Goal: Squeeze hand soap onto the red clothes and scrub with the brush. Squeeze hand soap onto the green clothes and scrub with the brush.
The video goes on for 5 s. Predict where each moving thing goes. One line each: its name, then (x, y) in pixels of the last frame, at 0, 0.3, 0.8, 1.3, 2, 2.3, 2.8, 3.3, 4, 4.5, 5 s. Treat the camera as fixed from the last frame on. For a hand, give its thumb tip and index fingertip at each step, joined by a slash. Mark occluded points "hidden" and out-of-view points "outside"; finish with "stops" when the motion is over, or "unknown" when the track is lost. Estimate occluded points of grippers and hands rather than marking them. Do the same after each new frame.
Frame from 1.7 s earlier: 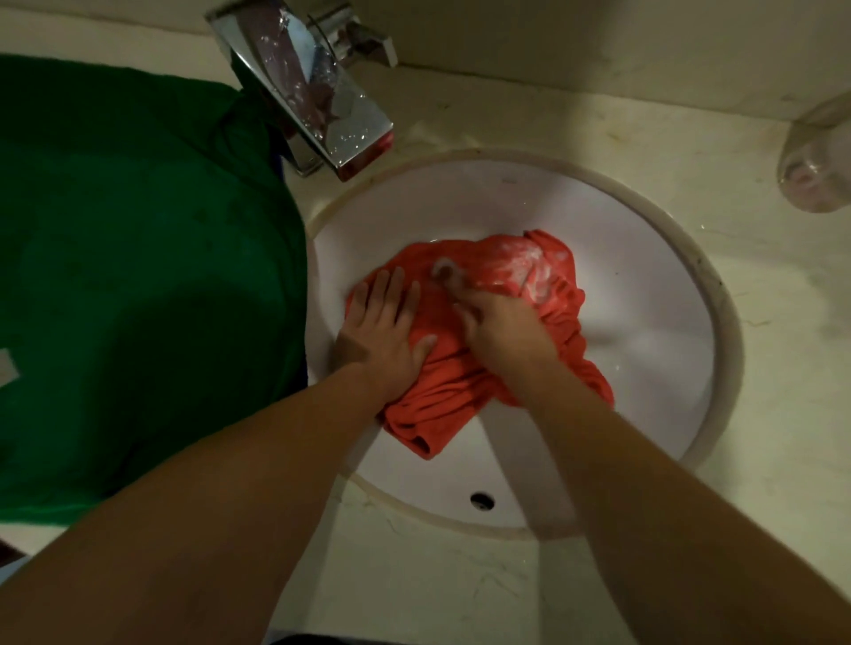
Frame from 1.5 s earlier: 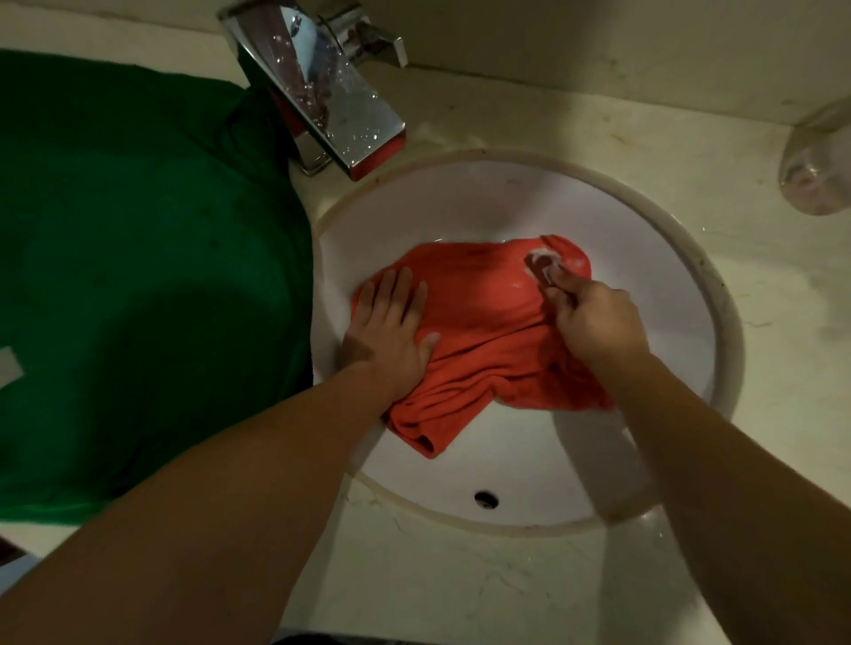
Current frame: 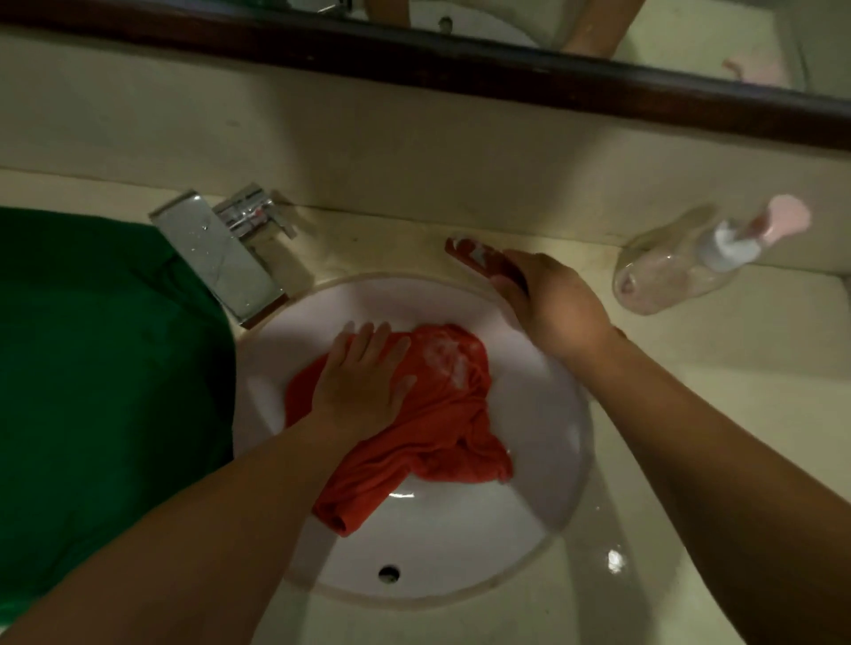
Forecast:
red cloth: (406, 419) (407, 415) (405, 427) (409, 416) (777, 427) (771, 463) (657, 456) (669, 430) stops
green cloth with tag: (106, 379) (106, 379) (106, 379) (106, 379) (106, 379) (106, 379) (106, 379) (106, 379) (106, 379) (158, 398) (106, 425)
red scrub brush: (505, 270) (518, 258) stops
left hand: (405, 376)/(395, 342) (403, 366)/(392, 331) (375, 352)/(356, 333) (397, 355)/(378, 356) unknown
right hand: (498, 272)/(503, 264) (493, 269)/(494, 248) (422, 357)/(431, 333) (460, 361)/(465, 370) unknown

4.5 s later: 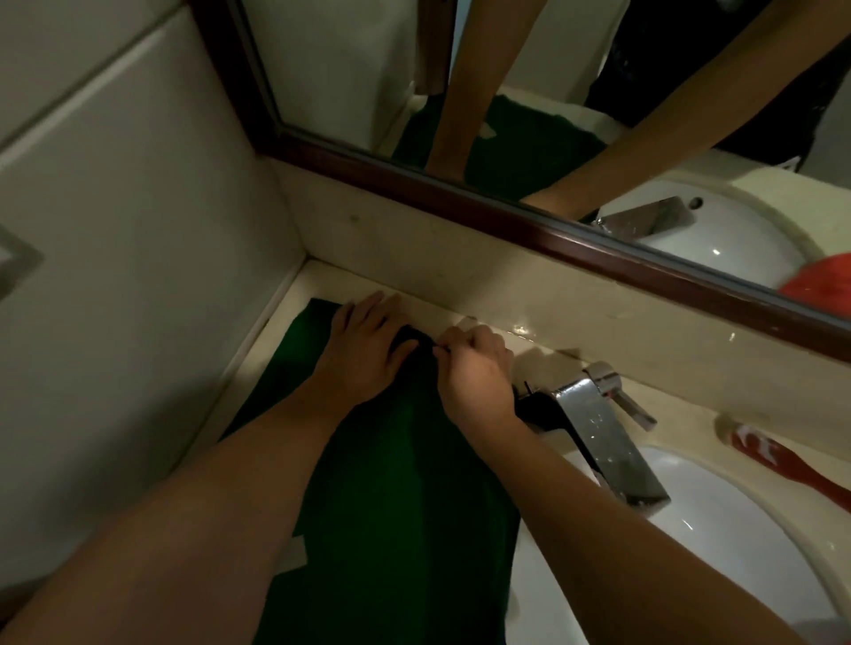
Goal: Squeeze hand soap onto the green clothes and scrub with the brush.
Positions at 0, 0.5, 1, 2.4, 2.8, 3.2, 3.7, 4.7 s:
green cloth with tag: (392, 485) (391, 508) (590, 604) outside outside outside outside (647, 627)
left hand: (412, 342)/(403, 318) (470, 416)/(443, 390) outside/(843, 588) outside outside outside outside outside/(794, 632)
right hand: (441, 355)/(446, 352) (475, 439)/(483, 426) outside outside outside outside outside outside

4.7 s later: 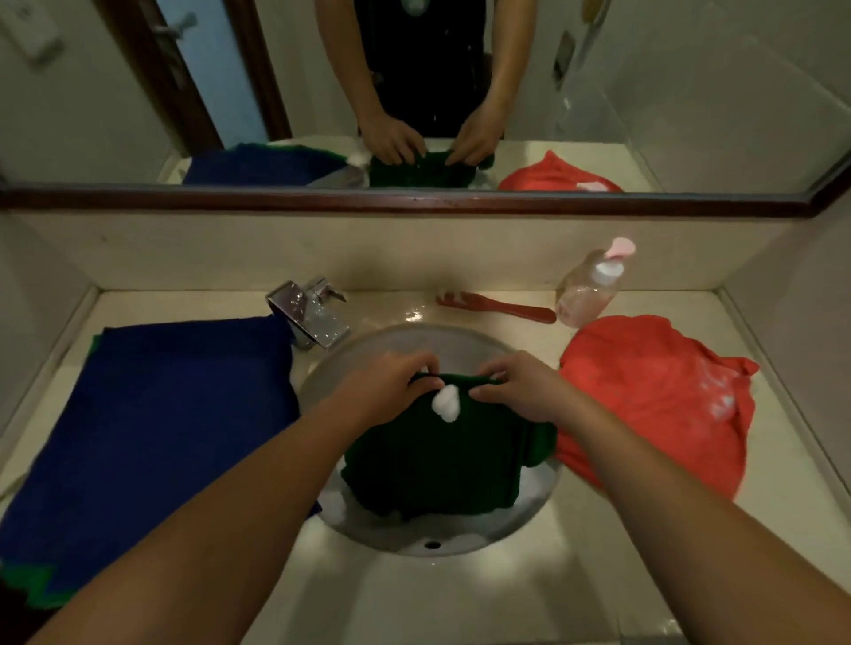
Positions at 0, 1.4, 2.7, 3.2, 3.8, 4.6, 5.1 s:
green cloth with tag: (441, 452) (426, 441) (412, 443) stops
red scrub brush: (496, 307) (472, 407) (464, 391) (431, 393) (430, 403) (404, 408) (417, 401)
left hand: (439, 375)/(433, 368) (417, 446)/(390, 415) (399, 428)/(373, 390) (401, 426)/(376, 390) stops
right hand: (472, 392)/(472, 389) (474, 414)/(476, 415) (463, 399)/(457, 381) (430, 409)/(427, 395) (434, 413)/(429, 402) (410, 425)/(401, 410) (439, 411)/(428, 393)

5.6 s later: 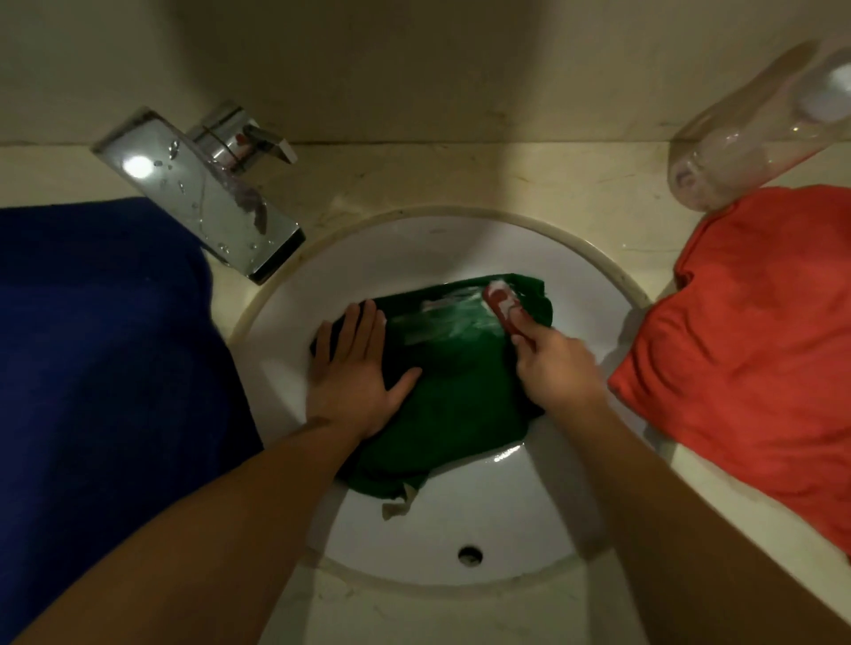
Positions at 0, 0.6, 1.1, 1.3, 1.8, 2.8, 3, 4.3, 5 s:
green cloth with tag: (436, 379) (420, 391) (421, 389) (421, 395) (417, 373) (421, 367) (425, 369) (424, 362) (432, 369)
red scrub brush: (513, 317) (436, 326) (435, 338) (512, 316) (463, 315) (412, 362) (522, 328) (423, 351) (518, 320)
left hand: (417, 363)/(377, 308) (410, 359)/(390, 312) (408, 363)/(390, 315) (404, 360)/(392, 314) (410, 376)/(381, 325) (401, 376)/(346, 323) (406, 377)/(349, 327) (407, 378)/(356, 326) (414, 376)/(363, 327)
right hand: (510, 336)/(496, 311) (439, 349)/(419, 316) (465, 342)/(445, 310) (519, 333)/(509, 307) (465, 337)/(448, 298) (423, 389)/(396, 349) (528, 346)/(517, 326) (454, 366)/(434, 338) (535, 334)/(526, 313)

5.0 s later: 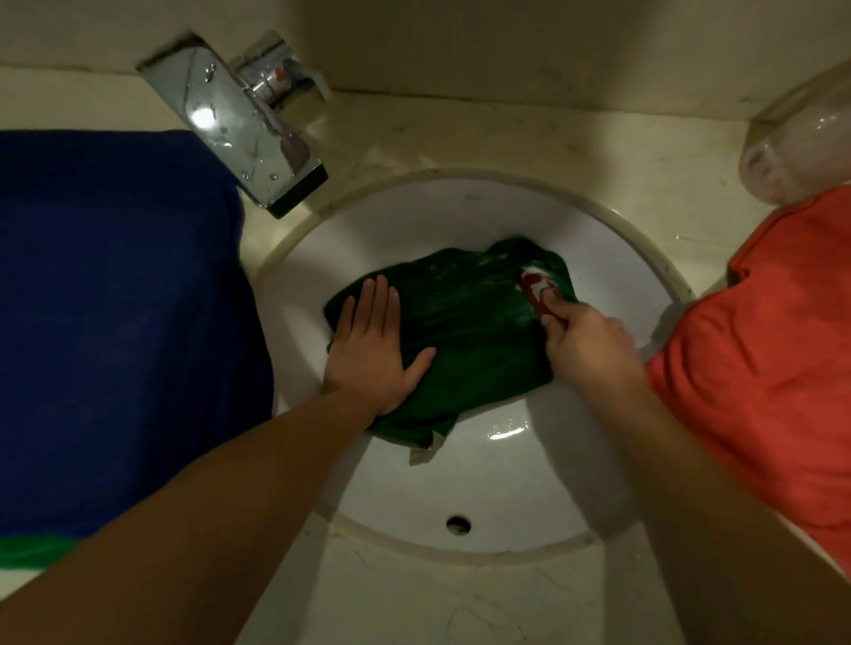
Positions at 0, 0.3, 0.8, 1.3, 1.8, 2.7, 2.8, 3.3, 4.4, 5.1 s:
green cloth with tag: (449, 339) (447, 335) (462, 336) (449, 317) (443, 335) (447, 331) (445, 333) (445, 328) (451, 332) (443, 325)
red scrub brush: (545, 301) (459, 308) (544, 317) (516, 285) (528, 300) (545, 308) (466, 312) (443, 321) (556, 312) (551, 320)
left hand: (429, 343)/(386, 288) (428, 340)/(385, 288) (457, 337)/(432, 289) (441, 328)/(423, 284) (449, 356)/(410, 305) (429, 346)/(399, 300) (428, 346)/(400, 301) (427, 347)/(400, 302) (429, 348)/(404, 301) (491, 392)/(488, 342)
right hand: (560, 316)/(555, 295) (489, 328)/(474, 299) (550, 340)/(544, 308) (515, 308)/(499, 280) (521, 317)/(506, 290) (533, 323)/(527, 303) (469, 333)/(458, 305) (461, 338)/(449, 306) (565, 331)/(557, 311) (549, 346)/(540, 304)

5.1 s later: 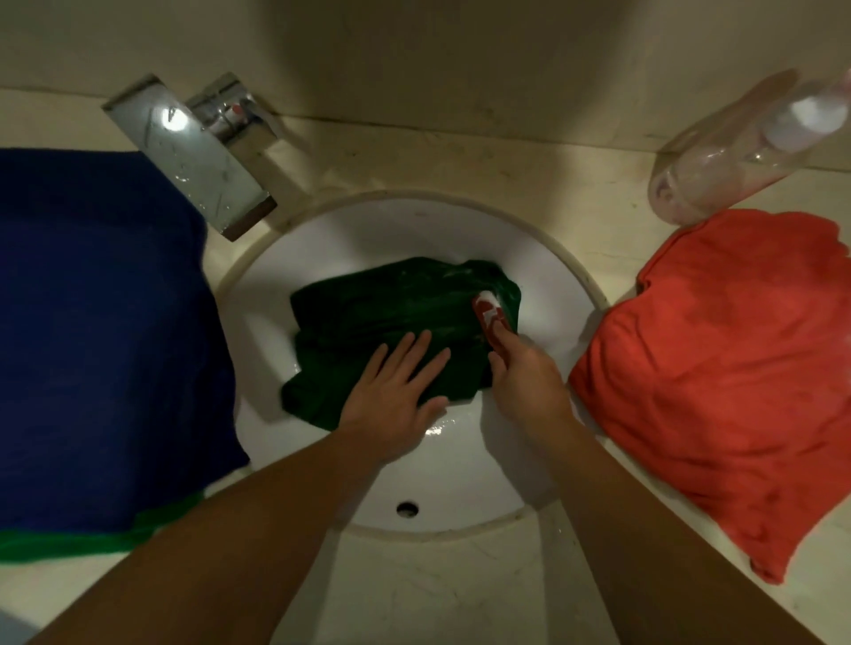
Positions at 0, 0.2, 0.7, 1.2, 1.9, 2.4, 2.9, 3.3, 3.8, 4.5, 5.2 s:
red scrub brush: (495, 327) (486, 327) (476, 346) (475, 357) (513, 322) (497, 335) (422, 352) (451, 356) (408, 354) (499, 349) (422, 346)
left hand: (442, 393)/(440, 348) (432, 375)/(436, 353) (425, 347)/(431, 334) (417, 337)/(430, 321) (430, 370)/(433, 330) (378, 344)/(382, 303) (353, 339)/(351, 297) (351, 346)/(349, 303) (358, 350)/(355, 306) (363, 354)/(361, 310) (374, 335)/(364, 297)
right hand: (493, 351)/(485, 313) (497, 351)/(487, 321) (455, 347)/(462, 312) (448, 370)/(464, 313) (496, 346)/(514, 300) (485, 347)/(489, 318) (420, 374)/(416, 352) (449, 372)/(446, 349) (404, 374)/(400, 351) (503, 365)/(503, 347) (427, 361)/(425, 339)

